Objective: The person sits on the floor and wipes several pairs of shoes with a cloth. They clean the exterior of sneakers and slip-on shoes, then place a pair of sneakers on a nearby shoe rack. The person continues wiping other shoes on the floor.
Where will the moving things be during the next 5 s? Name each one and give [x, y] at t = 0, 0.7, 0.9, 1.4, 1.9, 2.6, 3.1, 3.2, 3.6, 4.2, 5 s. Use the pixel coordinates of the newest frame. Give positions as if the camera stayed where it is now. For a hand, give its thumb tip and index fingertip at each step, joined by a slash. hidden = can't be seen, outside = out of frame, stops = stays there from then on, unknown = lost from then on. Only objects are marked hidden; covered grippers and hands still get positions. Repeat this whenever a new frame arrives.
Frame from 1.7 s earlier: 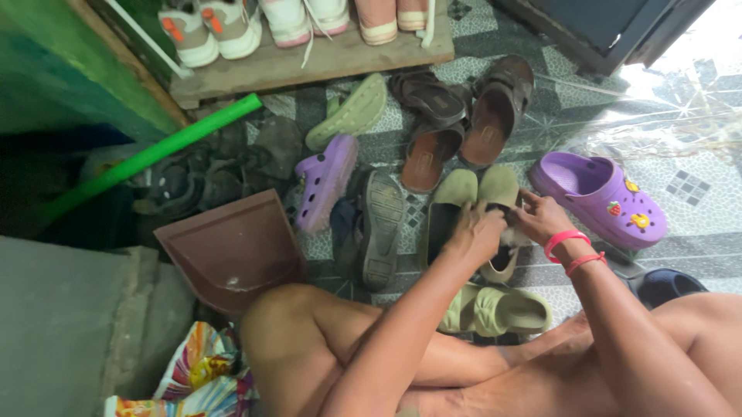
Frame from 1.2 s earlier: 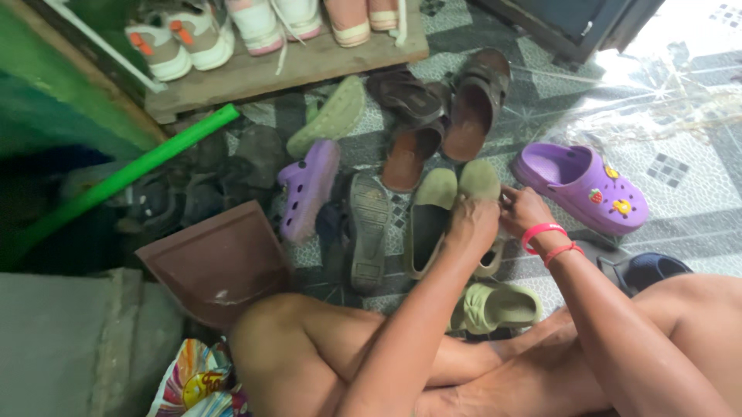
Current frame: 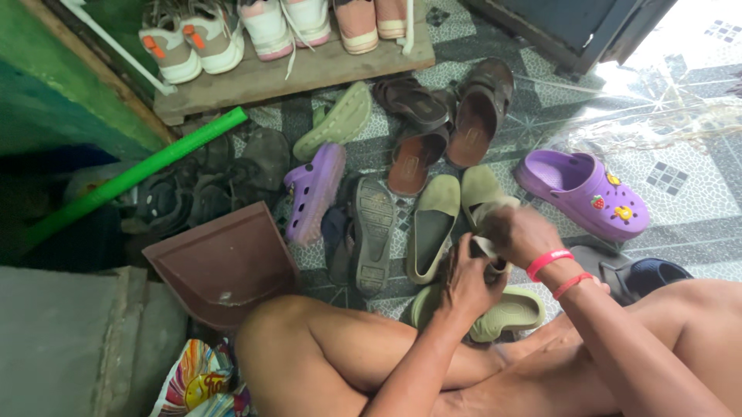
beige wiping cloth: [492, 226] [487, 225] [491, 216] hidden hidden [491, 233] [503, 249] [529, 213] [499, 232] [515, 206] [520, 192]
left hand: [507, 273]/[498, 257] [504, 276]/[497, 265] [504, 274]/[496, 266] [500, 275]/[492, 265] [501, 277]/[492, 267] [499, 280]/[491, 262] [497, 278]/[489, 259] [498, 277]/[491, 259] [502, 279]/[488, 247] stops
right hand: [494, 239]/[490, 215] [488, 250]/[486, 229] [486, 247]/[483, 209] [483, 242]/[486, 206] [493, 238]/[477, 215] [498, 245]/[500, 231] [509, 225]/[503, 222] [543, 186]/[536, 181] [493, 240]/[486, 217] [539, 195]/[536, 178] [536, 202]/[536, 195]

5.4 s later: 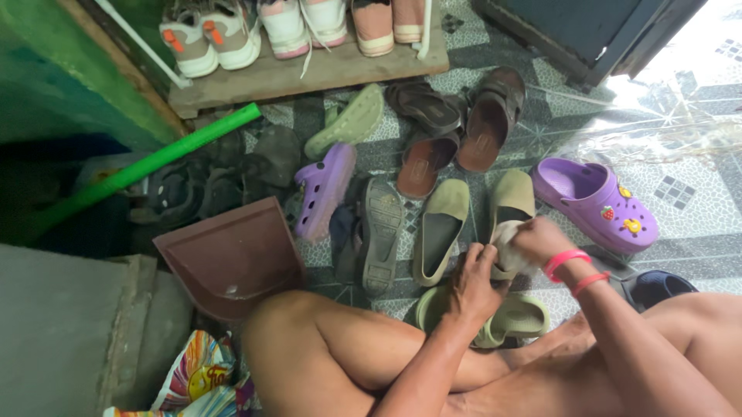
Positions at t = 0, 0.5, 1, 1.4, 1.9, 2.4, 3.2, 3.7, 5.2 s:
beige wiping cloth: [510, 247] [512, 215] [513, 215] [512, 215] [516, 221] [496, 243] [499, 228] [498, 219] [505, 213]
olive slip-on shoe: [511, 220] [508, 222] [506, 222] [505, 222] [506, 218] [497, 221] stops
right hand: [515, 235]/[517, 235] [496, 256]/[500, 241] [492, 229]/[499, 223] [472, 235]/[497, 213] [468, 232]/[496, 226] [509, 235]/[502, 219] [501, 224]/[521, 206] [493, 260]/[486, 224] [490, 250]/[489, 219]

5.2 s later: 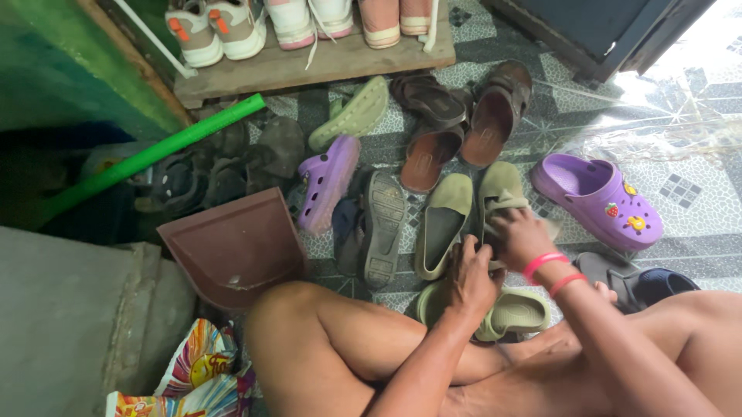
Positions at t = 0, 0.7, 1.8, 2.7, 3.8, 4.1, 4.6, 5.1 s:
beige wiping cloth: [508, 208] [510, 265] [499, 211] [499, 212] [552, 190] [501, 213] [500, 220] [505, 250]
left hand: [502, 272]/[491, 257] [499, 274]/[488, 251] [501, 268]/[488, 248] [501, 268]/[491, 241] [500, 270]/[490, 253] [500, 268]/[489, 254] [495, 267]/[488, 253] [500, 271]/[482, 239]
right hand: [492, 245]/[491, 215] [516, 233]/[508, 235] [482, 218]/[491, 212] [486, 226]/[497, 207] [543, 199]/[547, 178] [495, 249]/[495, 217] [491, 224]/[500, 201] [503, 230]/[506, 235]

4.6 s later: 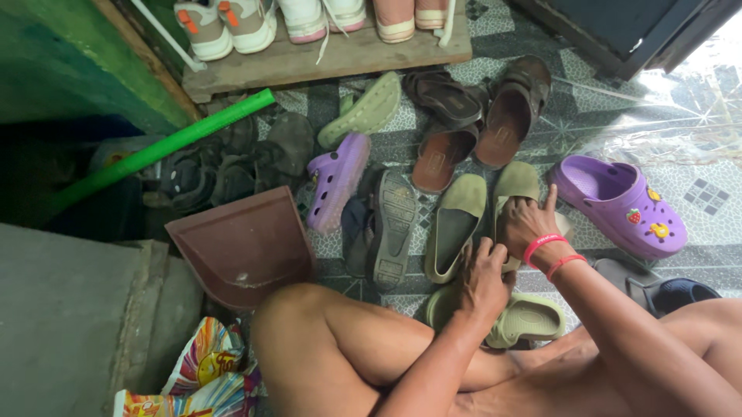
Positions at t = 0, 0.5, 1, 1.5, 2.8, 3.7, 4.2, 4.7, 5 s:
beige wiping cloth: [516, 222] [520, 255] [523, 212] [512, 216] [491, 213] [503, 223] [481, 209] [478, 211] [480, 232]
olive slip-on shoe: [454, 227] [454, 227] [454, 227] [454, 227] [472, 215] [476, 217] stops
left hand: [511, 273]/[504, 258] [515, 277]/[498, 244] [517, 277]/[508, 254] [516, 273]/[505, 259] [481, 272]/[472, 259] [480, 277]/[475, 251] [488, 270]/[472, 247] [484, 273]/[467, 249] [483, 268]/[457, 244]
right hand: [506, 227]/[516, 203] [519, 234]/[522, 239] [506, 233]/[507, 215] [499, 225]/[505, 228] [467, 242]/[468, 227] [525, 206]/[519, 194] [461, 233]/[481, 224] [452, 221]/[472, 210] [469, 248]/[489, 258]

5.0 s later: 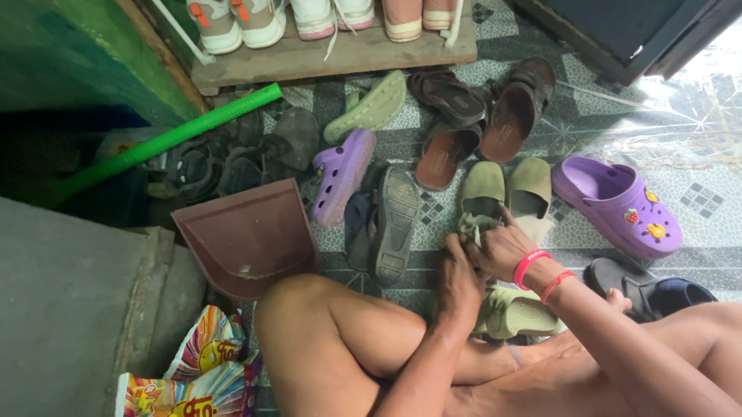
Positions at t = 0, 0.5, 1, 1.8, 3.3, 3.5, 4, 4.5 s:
beige wiping cloth: [481, 228] [530, 206] [495, 238] [530, 203] [497, 185] [475, 214] [464, 214] [452, 231]
olive slip-on shoe: [529, 206] [529, 206] [529, 206] [520, 215] [513, 228] [523, 212] [516, 222] [516, 222]
left hand: [483, 263]/[458, 239] [487, 267]/[472, 233] [486, 264]/[463, 231] [508, 267]/[499, 252] [512, 269]/[492, 238] [499, 258]/[480, 236] [436, 227]/[433, 218] [418, 223]/[421, 206]
right hand: [470, 244]/[489, 254] [591, 174]/[570, 177] [480, 234]/[481, 232] [514, 222]/[525, 210] [518, 201]/[509, 206] [494, 217]/[485, 229] [505, 217]/[510, 211] [503, 222]/[506, 210]

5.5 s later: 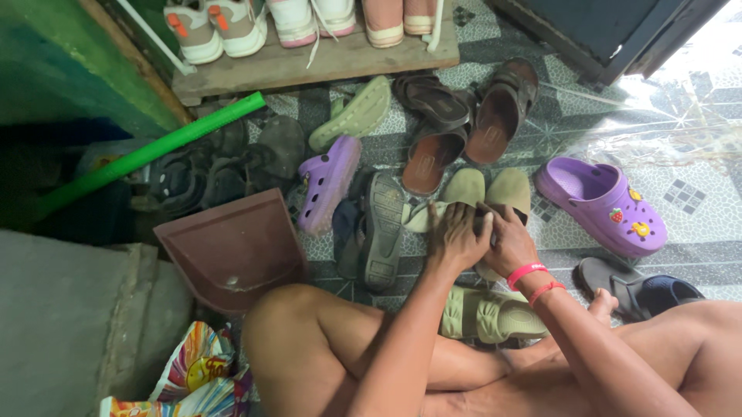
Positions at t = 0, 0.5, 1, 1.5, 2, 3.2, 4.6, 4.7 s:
left hand: [490, 217]/[472, 205] [496, 222]/[473, 207] [491, 214]/[474, 208] [494, 214]/[470, 207] [493, 212]/[470, 205] [462, 227]/[461, 218] [468, 213]/[467, 202] [469, 220]/[471, 200]
right hand: [480, 229]/[478, 201] [479, 232]/[477, 200] [477, 230]/[476, 200] [480, 230]/[476, 200] [481, 228]/[477, 199] [462, 251]/[481, 199] [463, 245]/[478, 200] [463, 245]/[479, 200]

